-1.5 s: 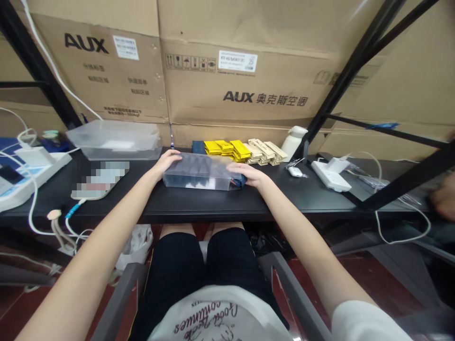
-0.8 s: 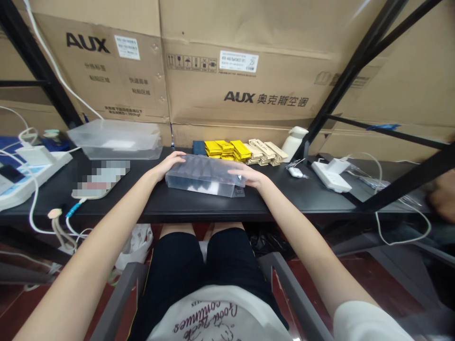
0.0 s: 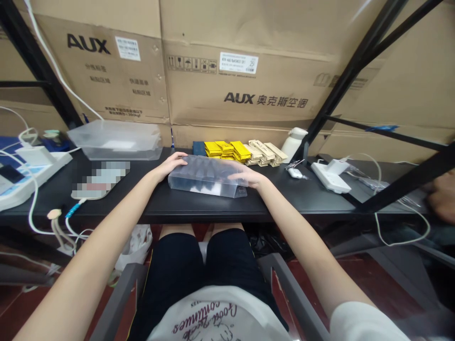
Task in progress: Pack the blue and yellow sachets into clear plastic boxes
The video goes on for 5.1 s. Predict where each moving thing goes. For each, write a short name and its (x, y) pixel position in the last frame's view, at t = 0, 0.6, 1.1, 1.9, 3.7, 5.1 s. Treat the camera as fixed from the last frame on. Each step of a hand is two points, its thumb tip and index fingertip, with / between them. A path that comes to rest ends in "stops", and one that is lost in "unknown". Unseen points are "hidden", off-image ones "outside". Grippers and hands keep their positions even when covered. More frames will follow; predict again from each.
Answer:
clear plastic box: (206, 177) (204, 176) (205, 177) (203, 174) (212, 182) (196, 180)
left hand: (187, 163)/(187, 157) (186, 161)/(186, 156) (187, 161)/(186, 156) (183, 159)/(184, 155) (192, 168)/(193, 160) (178, 162)/(181, 153)
right hand: (227, 178)/(220, 163) (227, 179)/(221, 173) (225, 171)/(234, 171) (230, 178)/(223, 163) (225, 168)/(222, 171) (196, 156)/(195, 152)

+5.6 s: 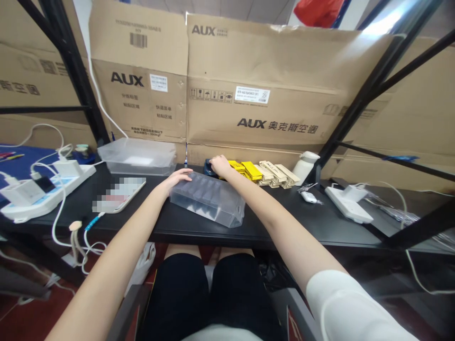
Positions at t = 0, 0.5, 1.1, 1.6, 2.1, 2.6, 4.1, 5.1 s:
clear plastic box: (207, 199) (210, 197) (209, 190) (209, 190) (210, 191) (211, 191) (214, 194) (214, 197)
dark blue sachet: (210, 168) (227, 178) (252, 193) (254, 202) (254, 190) (242, 187) (231, 196) hidden
left hand: (191, 180)/(194, 172) (192, 171)/(192, 170) (193, 171)/(193, 169) (193, 171)/(193, 170) (193, 172)/(193, 171) (194, 172)/(194, 171) (198, 174)/(198, 175) (200, 184)/(199, 175)

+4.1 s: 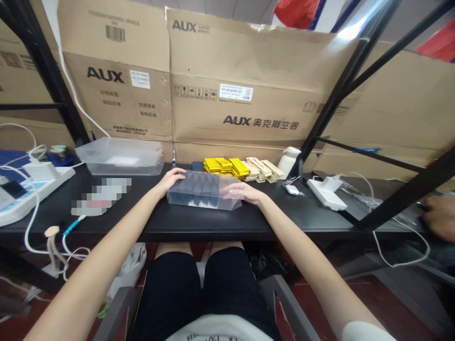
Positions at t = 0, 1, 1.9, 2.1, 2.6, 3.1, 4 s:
dark blue sachet: (198, 166) (197, 166) (222, 152) (231, 170) (240, 180) (240, 177) (229, 181)
left hand: (185, 172)/(186, 173) (187, 181)/(186, 172) (183, 176)/(180, 168) stops
right hand: (229, 194)/(222, 191) (198, 173)/(193, 167) (231, 147)/(225, 151) (237, 168)/(238, 166) (242, 177)/(246, 173) (242, 176)/(243, 173) (232, 183)/(229, 175)

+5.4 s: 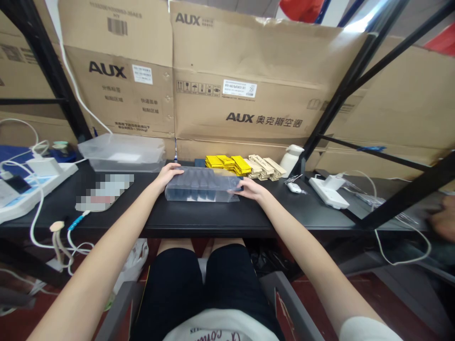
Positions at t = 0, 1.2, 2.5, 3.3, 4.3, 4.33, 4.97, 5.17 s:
right hand: (235, 188)/(233, 179) (229, 184)/(229, 178) (229, 184)/(222, 178) (238, 175)/(238, 174) (187, 167)/(193, 165) (187, 166)/(193, 166) (180, 166)/(188, 170) (182, 166)/(188, 171)

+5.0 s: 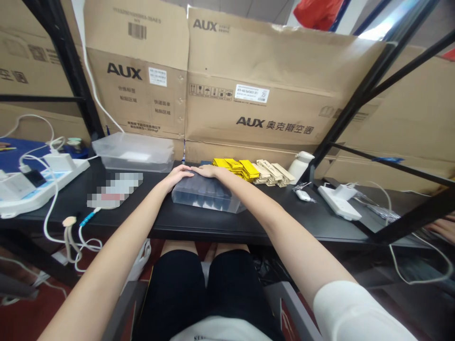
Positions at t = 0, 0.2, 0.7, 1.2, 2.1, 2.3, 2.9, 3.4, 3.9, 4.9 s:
clear plastic box: (207, 193) (207, 193) (208, 193) (204, 193) (207, 189) (203, 186) (202, 186) (204, 186) stops
dark blue sachet: (205, 166) (202, 167) (196, 166) (195, 166) (248, 176) (248, 180) (250, 200) (247, 184) (237, 183) (228, 188)
left hand: (195, 175)/(192, 170) (194, 175)/(192, 170) (194, 175)/(192, 170) (193, 173)/(192, 170) (193, 172)/(190, 168) (187, 166)/(186, 166) (186, 166)/(185, 165) (185, 166)/(185, 166) (186, 166)/(185, 166) (190, 171)/(189, 169)
right hand: (189, 168)/(196, 172) (190, 167)/(196, 173) (192, 167)/(194, 171) (186, 162)/(192, 168) (250, 174)/(251, 176) (252, 177)/(253, 178) (250, 193)/(250, 195) (249, 181)/(249, 181) (239, 182)/(239, 180) (232, 185)/(232, 181)

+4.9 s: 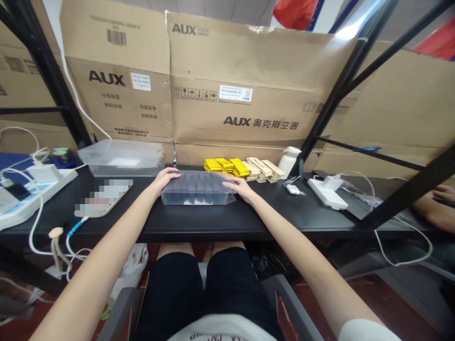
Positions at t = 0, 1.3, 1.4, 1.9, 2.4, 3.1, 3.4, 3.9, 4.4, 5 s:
clear plastic box: (198, 189) (210, 198) (210, 194) (207, 169) (208, 165) (216, 175) (217, 179) (229, 196) (232, 195) (232, 150)
left hand: (180, 173)/(179, 172) (191, 188)/(193, 183) (191, 188)/(194, 182) (197, 190)/(197, 174) (203, 185)/(191, 160) (210, 180)/(209, 154) (218, 193)/(221, 169) (231, 214)/(240, 178) (233, 221)/(234, 187) (232, 171)/(224, 150)
right hand: (222, 184)/(222, 180) (227, 174)/(224, 172) (227, 168)/(223, 165) (201, 131)/(205, 134) (220, 141)/(222, 132) (240, 161)/(238, 160) (231, 182)/(226, 173) (240, 203)/(240, 176) (240, 194)/(245, 186) (239, 153)/(246, 127)

